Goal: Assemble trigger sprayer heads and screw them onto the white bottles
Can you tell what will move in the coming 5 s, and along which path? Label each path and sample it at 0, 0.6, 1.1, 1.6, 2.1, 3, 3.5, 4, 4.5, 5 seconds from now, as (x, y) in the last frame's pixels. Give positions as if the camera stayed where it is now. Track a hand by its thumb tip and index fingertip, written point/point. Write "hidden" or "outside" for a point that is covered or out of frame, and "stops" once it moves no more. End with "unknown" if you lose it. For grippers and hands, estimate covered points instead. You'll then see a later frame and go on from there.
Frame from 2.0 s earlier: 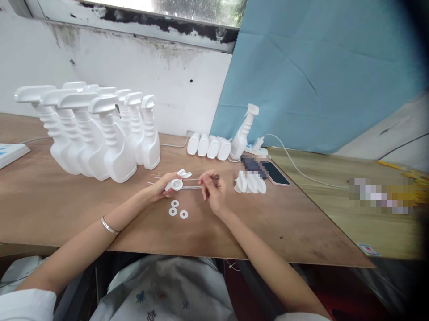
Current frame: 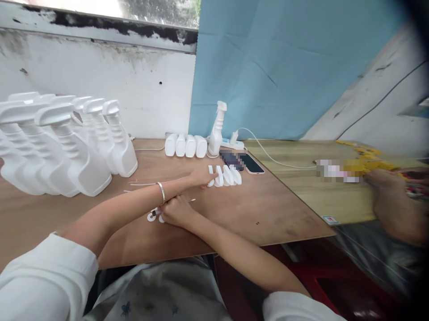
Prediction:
small screwdriver: (157, 211) (157, 206) (166, 206) stops
white plastic bottle: (124, 152) (124, 152) (124, 152) (128, 141) (172, 165) (164, 170) (139, 174) (131, 190) (142, 167) (139, 136)
white trigger sprayer head: (111, 109) (111, 109) (111, 109) (136, 104) (221, 143) (222, 152) (247, 150) (241, 153) (240, 154) (258, 156)
thin dip tube: hidden hidden hidden hidden hidden hidden hidden (223, 150) (221, 149) (213, 137)
left hand: (219, 175)/(213, 180) (161, 166)/(162, 166) (136, 164)/(137, 163) (140, 164)/(139, 156) (145, 157)/(149, 153) (141, 167)/(148, 167) (120, 166)/(133, 167) (122, 165)/(136, 163) (117, 167)/(131, 162) (144, 144)/(125, 137)
right hand: (164, 210)/(163, 208) (163, 208)/(160, 205) (139, 154)/(143, 147) (124, 112)/(130, 117) (208, 135)/(208, 140) (220, 145)/(210, 150) (257, 145)/(243, 147) (250, 148)/(237, 150) (248, 147)/(235, 151) (255, 148)/(246, 148)

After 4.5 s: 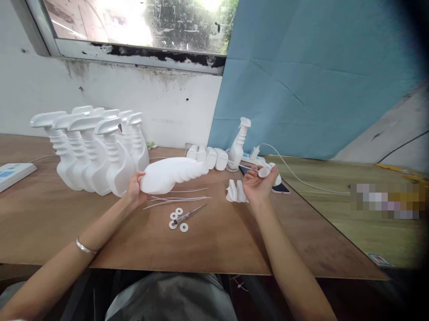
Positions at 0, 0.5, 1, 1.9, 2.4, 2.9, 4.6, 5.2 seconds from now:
white plastic bottle: (168, 175) (168, 147) (183, 153) stops
white trigger sprayer head: (267, 171) (289, 175) (280, 175) (213, 161) (198, 175) (168, 163) (166, 176) (163, 173)
thin dip tube: (247, 164) (239, 152) (229, 162) (220, 223) (217, 236) (210, 234) (183, 189) (183, 189)
left hand: (147, 172)/(158, 170) (171, 154)/(155, 146) (188, 159)/(179, 149) (199, 167)/(199, 160) (209, 181)/(202, 173) (169, 153)/(176, 159) (173, 178)/(164, 173) (170, 171)/(164, 171)
right hand: (276, 165)/(262, 168) (285, 167)/(274, 166) (273, 166)/(264, 166) (214, 176)/(206, 179) (202, 182)/(198, 198) (201, 183)/(197, 199) (224, 161)/(233, 156) (220, 165)/(225, 152)

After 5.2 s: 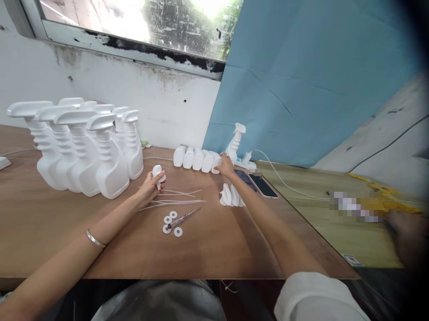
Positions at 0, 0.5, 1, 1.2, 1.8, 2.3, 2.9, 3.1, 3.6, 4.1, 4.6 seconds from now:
small screwdriver: (182, 218) (182, 218) (179, 221) (198, 211) (203, 208) (191, 218) (202, 202) (208, 195) (209, 197) (207, 195) (207, 199)
white trigger sprayer head: (158, 174) (158, 174) (168, 182) (173, 185) (178, 193) (178, 197) (178, 196) (178, 196) (179, 199) (178, 194) (174, 185)
right hand: (215, 168)/(220, 156) (215, 170)/(212, 159) (187, 216)/(185, 216) (192, 207)/(191, 206) (194, 207)/(194, 203) (187, 213)/(182, 212) (192, 202)/(193, 200) (198, 195)/(201, 194) (200, 197)/(204, 197) (200, 193)/(204, 195) (196, 198)/(200, 199)

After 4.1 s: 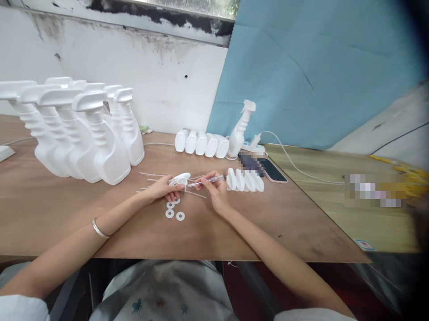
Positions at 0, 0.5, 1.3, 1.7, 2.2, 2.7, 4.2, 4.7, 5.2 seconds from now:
small screwdriver: (210, 180) (209, 184) (205, 179) (226, 176) (217, 182) (195, 197) (212, 193) stops
white trigger sprayer head: (180, 180) (175, 170) (187, 183) (220, 177) (222, 174) (222, 180) stops
white plastic bottle: (133, 142) (133, 142) (133, 142) (133, 142) (133, 142) (133, 142) hidden (193, 160) (209, 157)
white trigger sprayer head: (124, 95) (124, 95) (124, 95) (124, 95) (124, 95) (124, 95) hidden (253, 137) (265, 157)
bunch of thin dip tubes: (151, 181) (151, 181) (151, 181) (182, 185) (182, 187) (181, 188) (176, 188) stops
left hand: (186, 186)/(182, 184) (182, 178)/(177, 172) (185, 194)/(186, 171) (180, 190)/(178, 175) (177, 188)/(181, 184) (176, 187)/(179, 188) (174, 177)/(173, 173) (175, 177)/(165, 152) (181, 179)/(172, 149)
right hand: (202, 178)/(206, 180) (198, 183)/(202, 184) (194, 183)/(197, 185) (225, 176)/(228, 177) (216, 181)/(221, 179) (204, 198)/(203, 184) unknown

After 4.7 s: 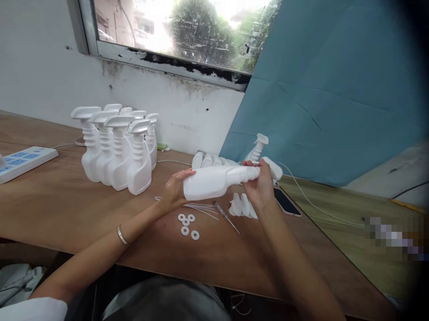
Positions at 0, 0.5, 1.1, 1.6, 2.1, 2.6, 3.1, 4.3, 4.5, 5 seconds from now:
white plastic bottle: (213, 182) (227, 181) (215, 205) (197, 178) (186, 160) (190, 160) (191, 162) (192, 160) (192, 161) (189, 163)
white trigger sprayer head: (271, 169) (281, 188) (286, 187) (292, 193) (274, 194) (270, 194) (260, 193) (248, 192) (248, 192) (226, 196)
thin dip tube: hidden hidden hidden (241, 214) (234, 229) (234, 234) (222, 230) (234, 251) (234, 252) (260, 269)
left hand: (197, 195)/(191, 172) (202, 198)/(196, 170) (192, 188)/(194, 194) unknown
right hand: (258, 158)/(256, 163) (273, 176)/(272, 181) (291, 181)/(281, 186) (297, 188)/(281, 191) (276, 187)/(262, 194) (273, 187)/(259, 194) (248, 196)/(248, 193) (237, 198)/(234, 194) (236, 198)/(234, 195) (224, 207)/(217, 207)

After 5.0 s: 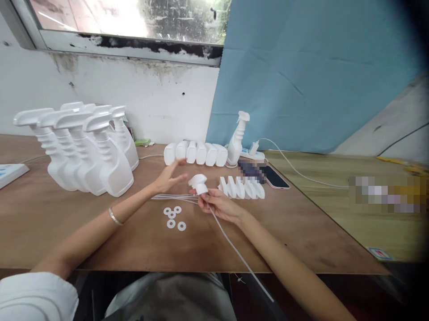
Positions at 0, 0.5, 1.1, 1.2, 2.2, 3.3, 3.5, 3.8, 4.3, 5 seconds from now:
small screwdriver: (214, 203) (214, 203) hidden hidden hidden (201, 183) (204, 184) (203, 188) stops
white trigger sprayer head: (198, 184) (170, 193) (169, 199) (160, 190) (145, 176) (161, 189) (159, 187) (156, 185) stops
thin dip tube: (237, 251) (184, 206) (212, 231) (211, 230) (174, 185) (178, 195) stops
left hand: (186, 175)/(186, 162) (178, 202)/(180, 199) (166, 193)/(173, 202) (160, 183)/(166, 192) (143, 167)/(149, 174) (162, 181)/(170, 184) (160, 177)/(168, 182) (156, 176)/(164, 182) stops
right hand: (202, 194)/(196, 196) (180, 203)/(182, 213) (178, 207)/(181, 220) (182, 208)/(186, 223) (190, 178)/(195, 180) (198, 183)/(199, 180) (197, 184)/(200, 184) (196, 184)/(200, 190) stops

